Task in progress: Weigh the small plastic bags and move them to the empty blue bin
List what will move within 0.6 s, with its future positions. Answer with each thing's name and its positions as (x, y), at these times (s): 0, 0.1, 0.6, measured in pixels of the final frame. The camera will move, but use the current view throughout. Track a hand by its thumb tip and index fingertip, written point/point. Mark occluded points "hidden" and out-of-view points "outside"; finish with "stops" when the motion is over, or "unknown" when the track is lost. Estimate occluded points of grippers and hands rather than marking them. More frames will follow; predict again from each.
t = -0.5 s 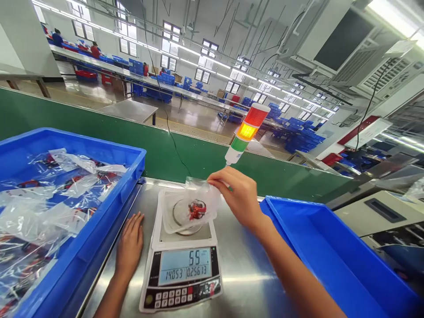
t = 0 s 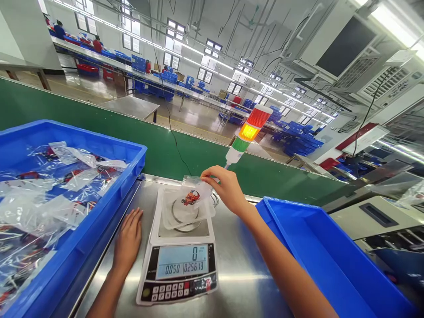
small plastic bag of red parts: (193, 197) (190, 199) (186, 204)
right hand: (202, 176)/(200, 182) (200, 177)/(197, 180) (235, 201)/(234, 196)

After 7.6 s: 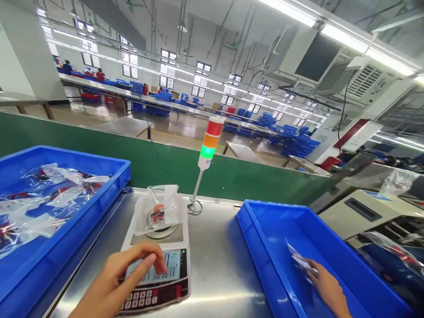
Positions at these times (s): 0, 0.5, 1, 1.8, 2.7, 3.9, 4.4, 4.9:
small plastic bag of red parts: (161, 210) (161, 210) (160, 212) (29, 220) hidden hidden hidden hidden
small plastic bag of red parts: (300, 261) (218, 245) (203, 251) (203, 251) (216, 247) (156, 217) (156, 217) (163, 208)
small plastic bag of red parts: hidden hidden (239, 270) (150, 220) (153, 216) hidden hidden hidden
small plastic bag of red parts: hidden hidden hidden (297, 262) (297, 262) (297, 262) (297, 260) (245, 211)
left hand: (157, 255)/(160, 273) (155, 184)/(157, 189) (164, 182)/(167, 182) (14, 167)/(16, 163) (141, 237)/(153, 220) (102, 221)/(105, 211) (119, 233)/(124, 218) (155, 214)/(156, 214)
right hand: (306, 266)/(302, 260) (236, 258)/(220, 244) (235, 279)/(233, 275) (171, 216)/(164, 205) (215, 250)/(211, 240) (291, 229)/(299, 224) (293, 253)/(296, 253) (262, 211)/(249, 203)

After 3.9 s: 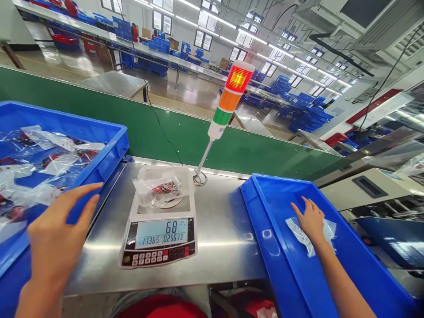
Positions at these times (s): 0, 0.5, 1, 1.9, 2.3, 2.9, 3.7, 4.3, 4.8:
small plastic bag of red parts: (160, 190) (160, 190) (168, 181) (94, 192) (44, 200) (44, 200) (44, 200) (44, 200) hidden
small plastic bag of red parts: (301, 234) (295, 227) (284, 194) (159, 188) (169, 184) (168, 185) (168, 185) (169, 183) hidden
small plastic bag of red parts: (327, 231) (327, 231) (327, 231) (327, 231) (327, 231) (327, 231) (311, 230) (322, 195) (166, 184)
left hand: (99, 196)/(101, 183) (121, 207)/(126, 191) (161, 188)/(161, 187) unknown
right hand: (293, 201)/(301, 197) (288, 220)/(289, 220) (283, 189)/(264, 178) (168, 179)/(166, 174) (198, 178)/(197, 183) (199, 183)/(201, 193) (303, 228)/(309, 228) (323, 204)/(322, 204) (183, 188)/(172, 180)

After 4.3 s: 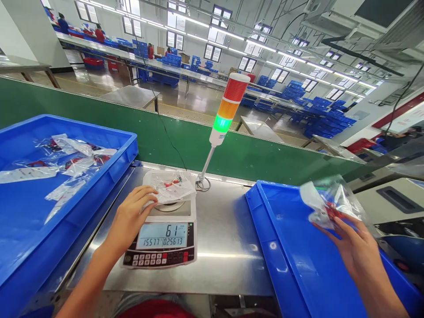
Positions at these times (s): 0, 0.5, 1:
small plastic bag of red parts: (331, 205) (167, 187) (160, 193)
right hand: (335, 216)/(335, 216) (183, 192)/(173, 184) (252, 202)/(248, 196)

